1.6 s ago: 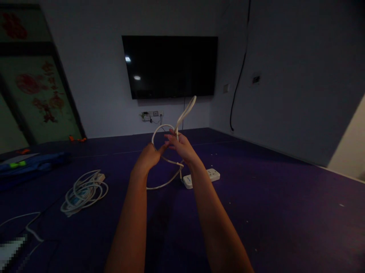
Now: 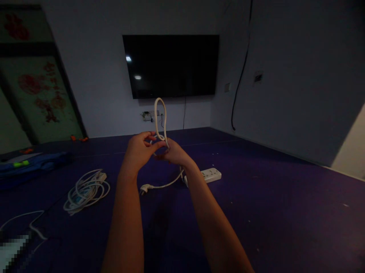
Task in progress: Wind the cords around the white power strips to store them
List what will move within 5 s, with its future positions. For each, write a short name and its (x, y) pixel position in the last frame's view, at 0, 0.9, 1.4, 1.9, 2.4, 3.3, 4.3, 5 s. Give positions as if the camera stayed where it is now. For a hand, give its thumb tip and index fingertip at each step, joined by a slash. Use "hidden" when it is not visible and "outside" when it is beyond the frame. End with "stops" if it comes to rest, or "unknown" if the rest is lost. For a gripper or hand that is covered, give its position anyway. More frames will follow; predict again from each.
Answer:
white power strip with cord: (206, 177) (200, 179) (202, 178) (201, 178) (200, 178) (195, 181) (196, 184) (197, 186)
left hand: (163, 144)/(159, 138) (98, 132)/(101, 130) (126, 130)/(133, 134) (189, 175)/(187, 174) (178, 146)/(179, 146) (156, 127)/(154, 130) (134, 123)/(156, 130) (109, 123)/(126, 121)
right hand: (153, 159)/(154, 142) (167, 149)/(163, 148) (175, 138)/(175, 134) (182, 133)/(185, 132) (178, 132)/(179, 132) (177, 127)/(175, 120) (162, 141)/(162, 132) (164, 147)/(165, 151)

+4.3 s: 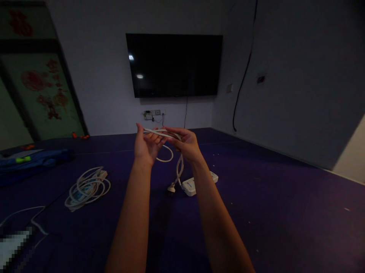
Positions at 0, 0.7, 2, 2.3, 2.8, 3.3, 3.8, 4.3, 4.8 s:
white power strip with cord: (199, 183) (200, 185) (205, 178) (208, 173) (211, 171) (211, 174) stops
left hand: (138, 120)/(160, 128) (114, 119)/(131, 118) (107, 129)/(120, 134) (120, 131)/(128, 136) (153, 144)/(144, 150) (154, 141)/(148, 150) (157, 143)/(154, 142) (152, 139)/(150, 139) (150, 141)/(148, 141)
right hand: (166, 140)/(166, 130) (167, 146)/(168, 149) (166, 157)/(165, 162) (167, 150)/(169, 156) (169, 141)/(170, 144) (166, 146)/(164, 143) (165, 147)/(163, 144) (169, 155)/(163, 146) (167, 156)/(162, 145)

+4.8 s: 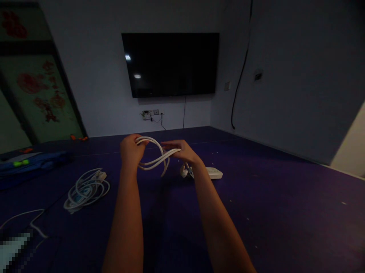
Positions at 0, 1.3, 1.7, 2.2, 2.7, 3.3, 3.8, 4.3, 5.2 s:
white power strip with cord: (209, 173) (209, 173) (209, 173) (208, 173) (209, 174) (208, 174) (206, 175) (206, 175) (205, 181)
left hand: (148, 141)/(146, 142) (156, 134)/(150, 133) (155, 137)/(145, 129) (145, 134)/(142, 135) (139, 133)/(137, 143) (149, 132)/(146, 130) (167, 136)/(169, 138) (166, 135)/(167, 139) (174, 146)/(173, 147)
right hand: (165, 156)/(160, 145) (165, 148)/(164, 147) (172, 140)/(170, 140) (170, 147)/(167, 144) (164, 155)/(161, 148) (167, 149)/(165, 149) (175, 145)/(171, 142) (171, 148)/(168, 144) (171, 139)/(169, 145)

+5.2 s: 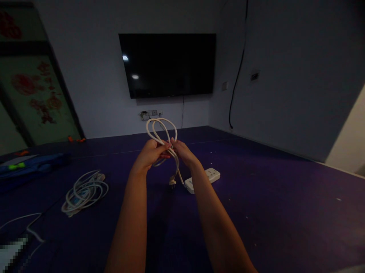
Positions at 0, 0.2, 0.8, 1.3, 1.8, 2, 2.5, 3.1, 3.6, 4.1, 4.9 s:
white power strip with cord: (203, 180) (203, 181) (200, 181) (201, 181) (201, 181) (200, 180) (199, 177) (199, 175) (200, 172) (200, 170) (194, 172)
left hand: (172, 146)/(171, 148) (171, 147)/(171, 147) (169, 148)/(164, 144) (173, 150)/(167, 147) (168, 147)/(163, 145) (167, 148)/(163, 145) (164, 145)/(160, 142) (159, 139)/(156, 139) (158, 135)/(155, 139) (165, 136)/(176, 152) (159, 142)/(157, 142)
right hand: (169, 140)/(167, 146) (171, 139)/(172, 140) (188, 139)/(186, 134) (208, 132)/(209, 134) (200, 131)/(199, 141) (197, 133)/(199, 141) (185, 147)/(186, 149) (175, 151)/(173, 151) (176, 147)/(176, 146) (178, 143)/(181, 141) (164, 153)/(166, 150)

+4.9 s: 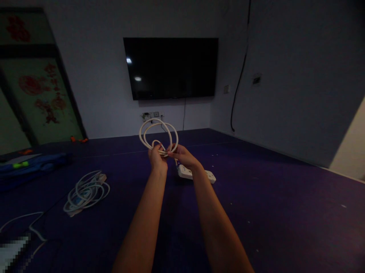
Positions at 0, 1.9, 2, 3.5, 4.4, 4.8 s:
white power strip with cord: (196, 174) (194, 176) (195, 176) (208, 177) (217, 177) (216, 177)
left hand: (161, 144)/(159, 143) (163, 138)/(166, 141) (172, 147)/(171, 139) (119, 140)/(110, 131) (155, 162)/(154, 153) (158, 150)/(155, 138)
right hand: (166, 155)/(168, 152) (171, 139)/(168, 156) (176, 137)/(172, 153) (177, 146)/(179, 154) (185, 137)/(190, 145) (185, 136)/(190, 143)

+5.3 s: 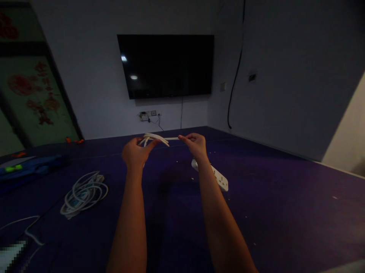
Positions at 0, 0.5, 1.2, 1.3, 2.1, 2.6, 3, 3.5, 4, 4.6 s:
white power strip with cord: (214, 174) (209, 172) (173, 174) (175, 175) (180, 169) (186, 168) (187, 169) (186, 172) (180, 167) (167, 165)
left hand: (154, 142)/(145, 142) (159, 147)/(153, 139) (155, 132)/(140, 123) (152, 133)/(140, 125) (167, 163)/(161, 153) (175, 178)/(171, 169) (170, 168)/(150, 149) (193, 167)/(168, 142) (187, 160)/(177, 148) (173, 162)/(168, 149)
right hand: (179, 135)/(185, 142) (184, 132)/(186, 136) (179, 133)/(180, 118) (177, 134)/(179, 119) (182, 138)/(182, 128) (188, 145)/(183, 139) (187, 144)/(181, 139) (188, 144)/(178, 138) (177, 144)/(172, 138) (173, 145)/(166, 142)

